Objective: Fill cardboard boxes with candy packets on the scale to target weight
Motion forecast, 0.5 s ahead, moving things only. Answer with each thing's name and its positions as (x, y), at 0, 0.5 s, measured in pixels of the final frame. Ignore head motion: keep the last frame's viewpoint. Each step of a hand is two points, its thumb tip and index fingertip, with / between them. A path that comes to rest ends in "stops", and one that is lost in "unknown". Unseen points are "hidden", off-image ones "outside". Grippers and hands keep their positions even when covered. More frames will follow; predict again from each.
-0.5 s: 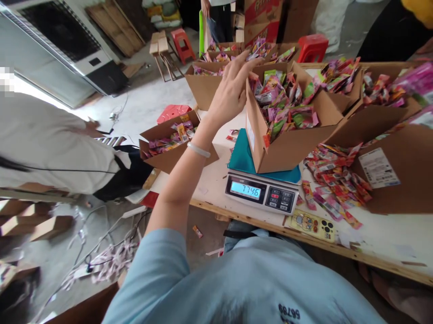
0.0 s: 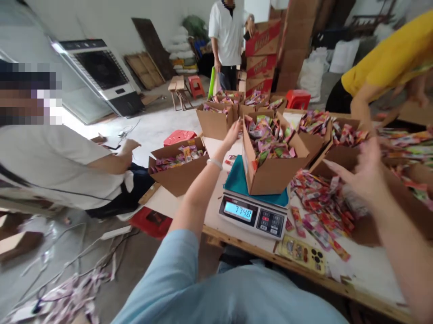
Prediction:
cardboard box of candy packets: (269, 159) (261, 166)
right hand: (326, 151)/(350, 134) (304, 131)/(305, 124)

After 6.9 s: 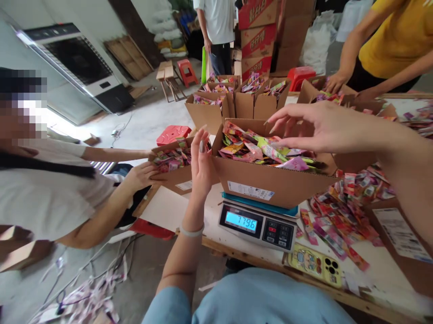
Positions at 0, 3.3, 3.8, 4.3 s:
cardboard box of candy packets: (406, 238) hidden (273, 158) (269, 155)

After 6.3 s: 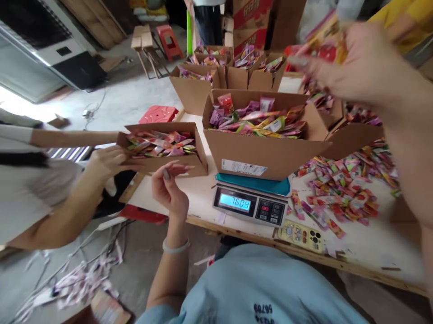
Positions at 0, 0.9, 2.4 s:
left hand: (166, 174)/(172, 167) (162, 175)/(169, 169) (156, 170)/(163, 165)
right hand: (288, 68)/(293, 59) (347, 104)/(352, 99) (301, 183)/(311, 174)

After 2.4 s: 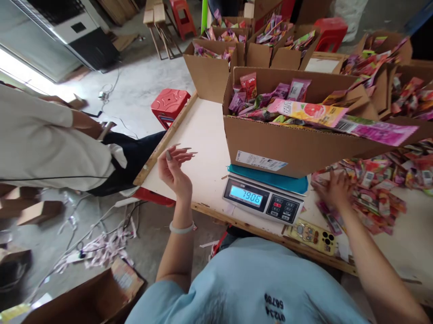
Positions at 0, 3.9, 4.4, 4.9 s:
cardboard box of candy packets: (365, 74) (343, 98) (388, 83) (291, 131)
right hand: (317, 180)/(330, 171) (356, 66)/(379, 76) outside (332, 181)/(345, 143)

